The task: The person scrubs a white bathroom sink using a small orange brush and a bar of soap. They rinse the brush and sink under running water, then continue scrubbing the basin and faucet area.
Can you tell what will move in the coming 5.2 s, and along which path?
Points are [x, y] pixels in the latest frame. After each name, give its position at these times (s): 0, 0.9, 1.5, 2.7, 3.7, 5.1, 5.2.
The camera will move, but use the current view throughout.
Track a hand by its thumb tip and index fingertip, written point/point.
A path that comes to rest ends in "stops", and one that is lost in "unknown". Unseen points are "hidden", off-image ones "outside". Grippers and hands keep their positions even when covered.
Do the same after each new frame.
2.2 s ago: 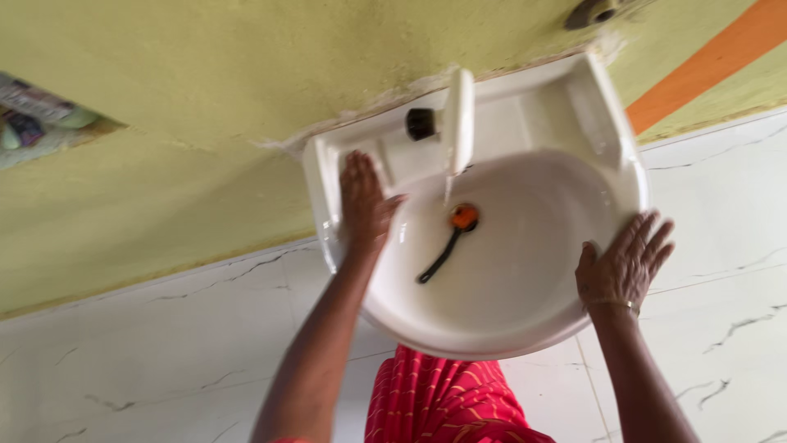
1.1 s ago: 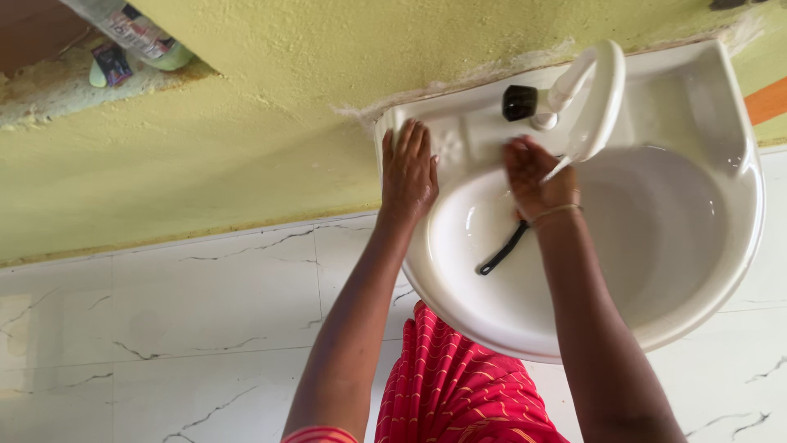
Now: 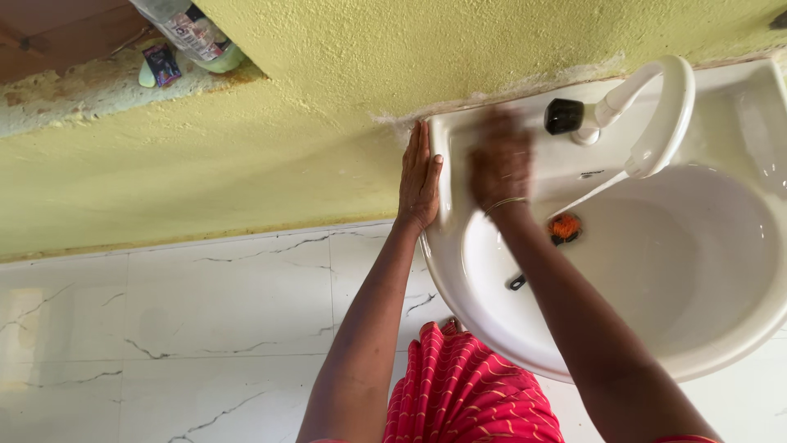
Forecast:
orange scrub brush with black handle: [553, 242] [553, 242] [553, 242] [553, 242] [677, 245] [617, 279] [620, 280]
left hand: [438, 156]/[421, 122] [443, 229]/[433, 190] [582, 369]/[550, 345] [483, 285]/[481, 247] [490, 277]/[489, 239] [581, 150]/[569, 132] [589, 139]/[581, 123]
right hand: [478, 146]/[499, 104] [440, 239]/[450, 199] [562, 377]/[566, 339] [495, 337]/[481, 307] [644, 262]/[631, 226] [602, 289]/[606, 263] [603, 289]/[608, 263]

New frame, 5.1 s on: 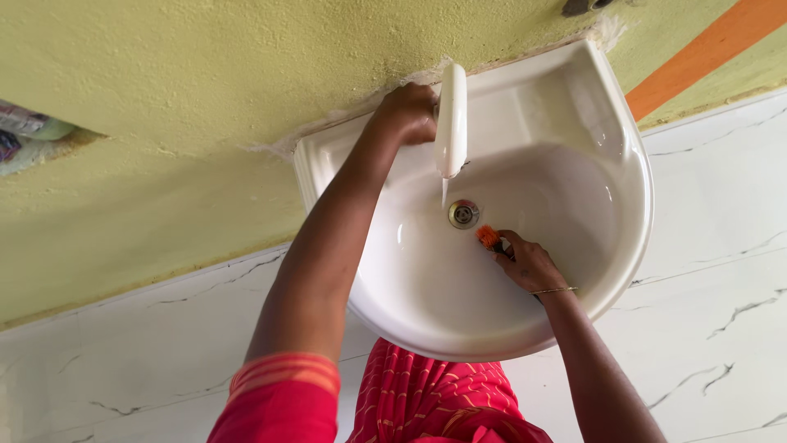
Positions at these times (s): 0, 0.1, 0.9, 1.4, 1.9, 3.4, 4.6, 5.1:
orange scrub brush with black handle: [502, 246] [503, 246] [502, 249] [501, 243] [479, 242] [442, 207] [406, 218] [416, 215]
black tap knob: [424, 113] [424, 117] [427, 119] [419, 122] [426, 121] [412, 127] stops
left hand: [439, 137]/[427, 123] [444, 126]/[433, 114] [443, 130]/[438, 113] [439, 145]/[432, 137] [440, 129]/[435, 114] [393, 184]/[395, 146] stops
right hand: [495, 258]/[499, 232] [496, 257]/[499, 233] [495, 256]/[502, 233] [498, 254]/[502, 228] [467, 247]/[473, 235] [427, 201]/[423, 205] [417, 206]/[413, 204] [410, 211]/[408, 210]

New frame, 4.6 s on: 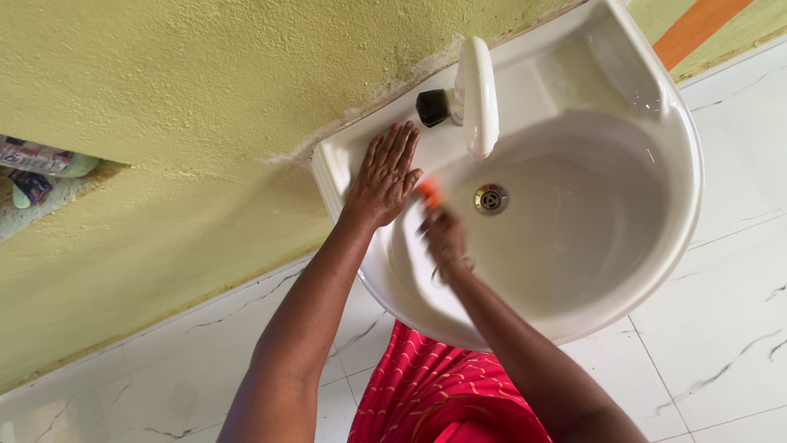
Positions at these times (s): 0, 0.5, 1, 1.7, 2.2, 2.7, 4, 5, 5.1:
orange scrub brush with black handle: [434, 207] [443, 202] [484, 193] [436, 226] [454, 277] [442, 250] [556, 238] hidden hidden
left hand: [418, 170]/[414, 129] [418, 167]/[414, 127] [420, 168]/[415, 128] [421, 168]/[416, 128] [422, 165]/[417, 125] [420, 165]/[416, 125] [426, 103]/[422, 81] [424, 79]/[440, 108] [431, 83]/[438, 105]
right hand: [445, 191]/[440, 190] [438, 198]/[436, 198] [477, 182]/[465, 196] [432, 228]/[436, 226] [447, 273]/[443, 275] [432, 263]/[435, 258] [544, 243]/[541, 216] [470, 164]/[461, 162] [465, 155]/[455, 151]

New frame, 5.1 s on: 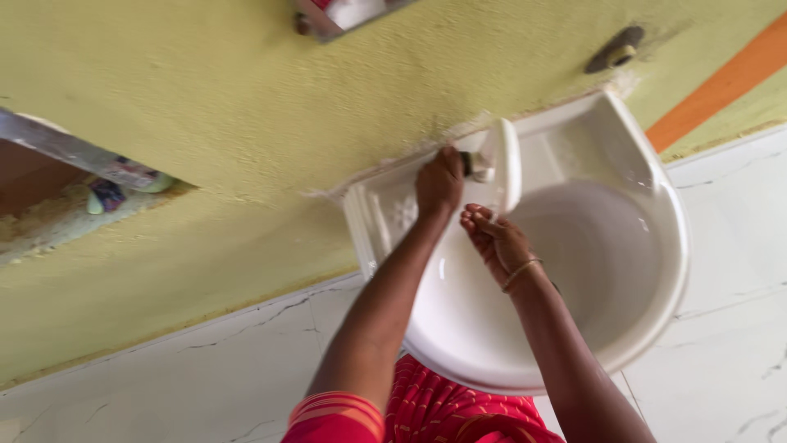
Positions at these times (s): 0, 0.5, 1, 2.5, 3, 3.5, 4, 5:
small dark purple sachet: [107, 194] [107, 194] [107, 194] [385, 240] [429, 233] [435, 240] [390, 241] [336, 251]
left hand: [452, 148]/[453, 165] [469, 148]/[460, 174] [121, 214]/[126, 214] [409, 244]/[400, 215] [433, 243]/[427, 217] [437, 246]/[428, 228] [396, 247]/[389, 230] [342, 254]/[335, 240]
right hand: [479, 215]/[469, 210] [481, 209]/[477, 199] [486, 210]/[495, 195] [425, 251]/[425, 238] [448, 239]/[448, 231] [447, 239]/[447, 235] [508, 199]/[519, 174] [514, 139]/[498, 114]

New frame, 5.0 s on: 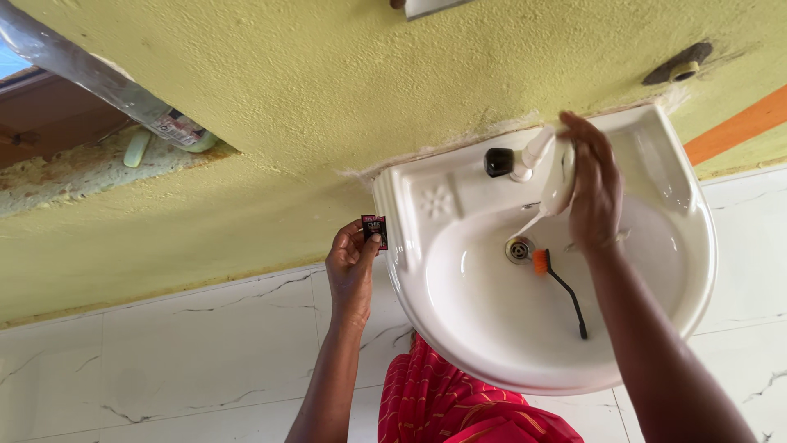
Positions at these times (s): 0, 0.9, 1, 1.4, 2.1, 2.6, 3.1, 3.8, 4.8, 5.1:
small dark purple sachet: [374, 231] [244, 203] [251, 200] [376, 209] [450, 223] [447, 224] [175, 165] [165, 144] stops
left hand: [376, 236]/[369, 221] [237, 208]/[235, 201] [245, 205]/[245, 197] [377, 211]/[379, 203] [454, 229]/[456, 225] [449, 225]/[453, 220] [179, 174]/[177, 170] [301, 196]/[310, 187] [513, 183]/[506, 161] [520, 188]/[508, 160]
right hand: [585, 145]/[569, 117] [564, 123]/[561, 115] [565, 106]/[557, 100] [647, 179]/[635, 173] [461, 229]/[465, 218] [467, 226]/[469, 216] [581, 181]/[588, 165] [553, 183]/[563, 151] [552, 135]/[550, 148] [537, 219]/[543, 219]

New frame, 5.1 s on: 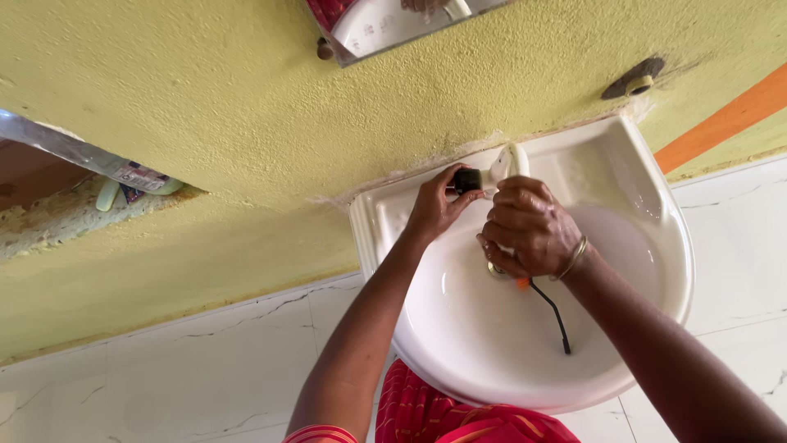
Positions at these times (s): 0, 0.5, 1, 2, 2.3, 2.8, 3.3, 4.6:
black tap knob: [466, 181] [474, 181] [486, 181] [486, 181] [486, 181] [486, 181] hidden hidden
left hand: [483, 196]/[470, 169] [495, 154]/[500, 129] [510, 133]/[516, 107] [514, 216]/[487, 168] [524, 173]/[559, 162] [516, 174]/[560, 161] [509, 171]/[552, 177] [479, 183]/[464, 184]
right hand: [484, 234]/[491, 233] [488, 159]/[492, 147] [514, 225]/[522, 172] [517, 235]/[487, 222] [492, 212]/[495, 243] [512, 200]/[486, 242] [513, 192]/[480, 211] [491, 200]/[507, 158]

